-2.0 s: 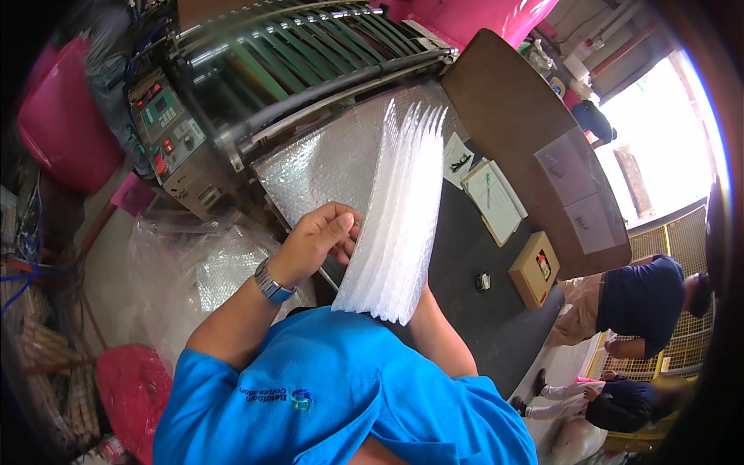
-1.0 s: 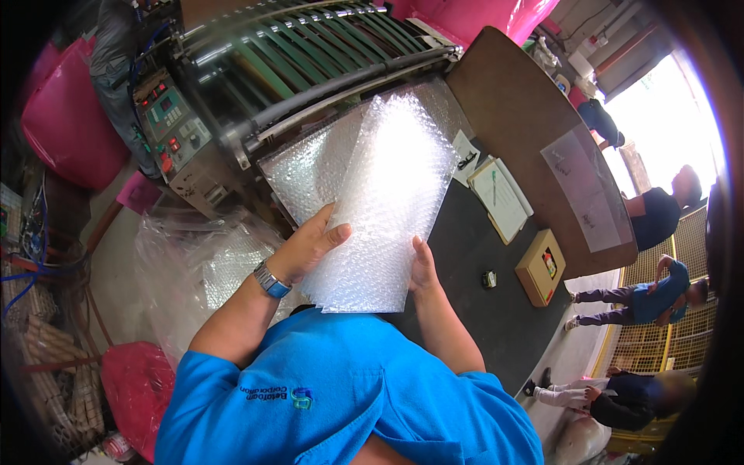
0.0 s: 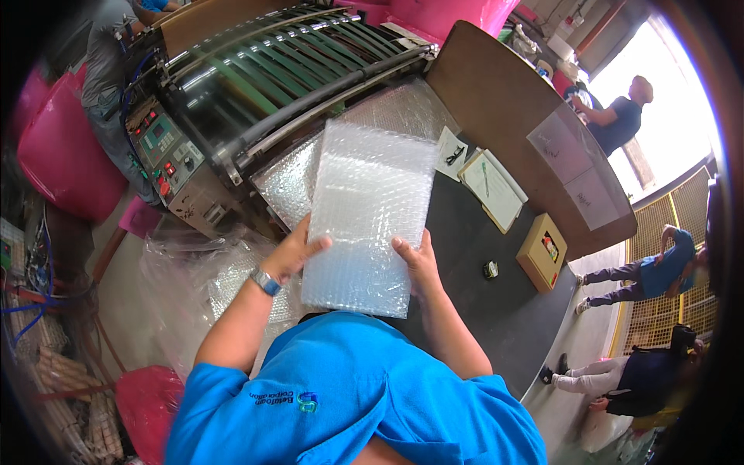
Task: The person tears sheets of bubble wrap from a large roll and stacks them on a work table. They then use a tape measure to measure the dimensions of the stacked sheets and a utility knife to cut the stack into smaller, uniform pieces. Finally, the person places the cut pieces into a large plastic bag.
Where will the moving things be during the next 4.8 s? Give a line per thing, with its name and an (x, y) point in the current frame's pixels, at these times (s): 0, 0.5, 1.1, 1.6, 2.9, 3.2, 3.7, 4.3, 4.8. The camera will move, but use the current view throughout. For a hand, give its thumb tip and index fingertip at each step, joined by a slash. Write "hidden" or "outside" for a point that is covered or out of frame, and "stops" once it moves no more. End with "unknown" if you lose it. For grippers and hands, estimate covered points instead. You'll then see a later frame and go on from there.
stack of bubble wrap pieces: (367, 219) (364, 235) (388, 275) (459, 289) (444, 460) outside outside outside (447, 434)
large clear plastic bag: hidden hidden (467, 450) (467, 450) (463, 442) (468, 447) (456, 445) outside (510, 461)
left hand: (323, 230)/(319, 210) (330, 250)/(322, 222) (350, 279)/(345, 250) (412, 273)/(406, 249) (387, 384)/(401, 385) (409, 404)/(412, 402) (423, 393)/(420, 383) (505, 409)/(505, 411) (531, 408)/(530, 407)
right hand: (396, 242)/(409, 223) (392, 263)/(411, 237) (407, 303)/(425, 288) (465, 327)/(477, 318) (428, 464)/outside outside outside outside (438, 438)/(425, 447)

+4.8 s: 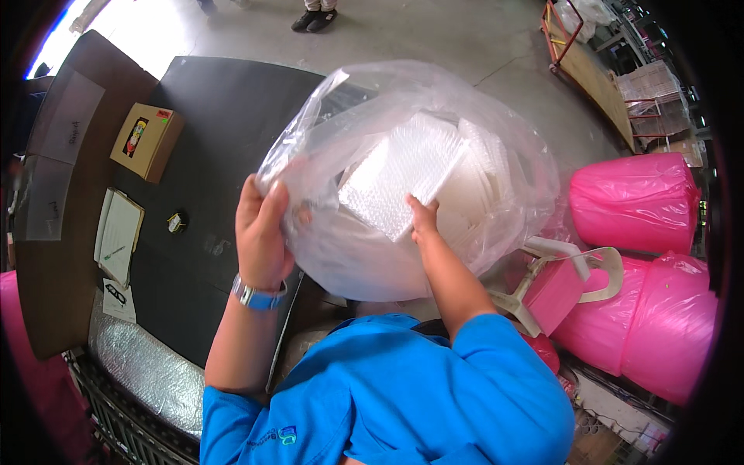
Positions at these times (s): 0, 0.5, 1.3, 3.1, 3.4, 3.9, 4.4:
stack of bubble wrap pieces: (403, 174) (379, 185) hidden hidden hidden hidden hidden
large clear plastic bag: (413, 192) (375, 210) (409, 213) (376, 231) (365, 217) (353, 226) (365, 239)
left hand: (279, 191)/(282, 184) (196, 203)/(200, 208) (172, 204)/(177, 213) (235, 364)/(242, 369) (238, 341)/(248, 341) (223, 327)/(232, 329) (197, 316)/(202, 318)
right hand: (410, 194)/(428, 194) (454, 189)/(490, 178) unknown

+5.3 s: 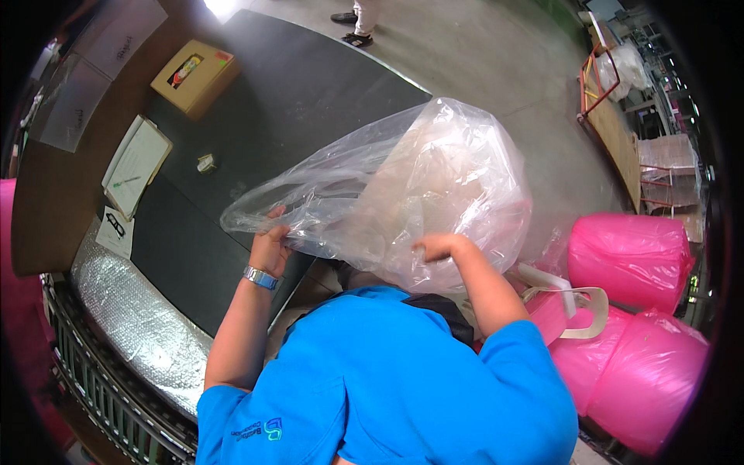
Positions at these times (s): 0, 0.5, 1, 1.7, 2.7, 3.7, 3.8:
large clear plastic bag: (424, 198) (404, 173) (397, 134) (428, 166) (428, 129) (436, 153) (431, 147)
black table mat: (262, 157) (262, 157) (262, 157) (262, 157) (263, 138) (286, 154) (287, 152)
left hand: (287, 227)/(285, 207) (272, 283)/(269, 271) (348, 268)/(365, 259) (351, 217)/(351, 191) (309, 197)/(314, 173) (346, 226)/(355, 220) (347, 226)/(355, 221)
right hand: (422, 260)/(413, 246) (373, 158)/(370, 154) (346, 181)/(356, 173) (468, 172)/(457, 165) (316, 182)/(335, 151) (430, 74)/(434, 79) (424, 75)/(432, 76)

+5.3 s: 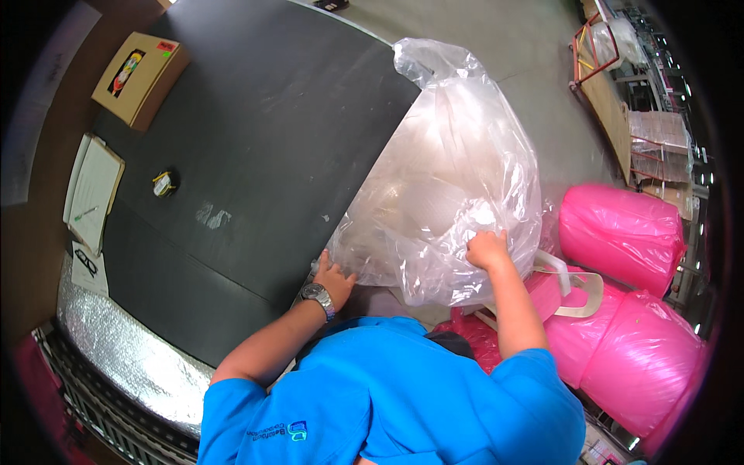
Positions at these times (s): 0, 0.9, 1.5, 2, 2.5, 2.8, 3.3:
large clear plastic bag: (442, 186) (410, 316) stops
left hand: (347, 288)/(350, 279) (300, 394)/(301, 383) (289, 401)/(291, 397) (248, 382)/(231, 389) (257, 375)/(236, 382) (254, 386)/(242, 388) (234, 398)/(243, 397)
right hand: (475, 255)/(471, 249) (298, 285)/(282, 261) (275, 306)/(260, 289) (278, 238)/(259, 205) unknown

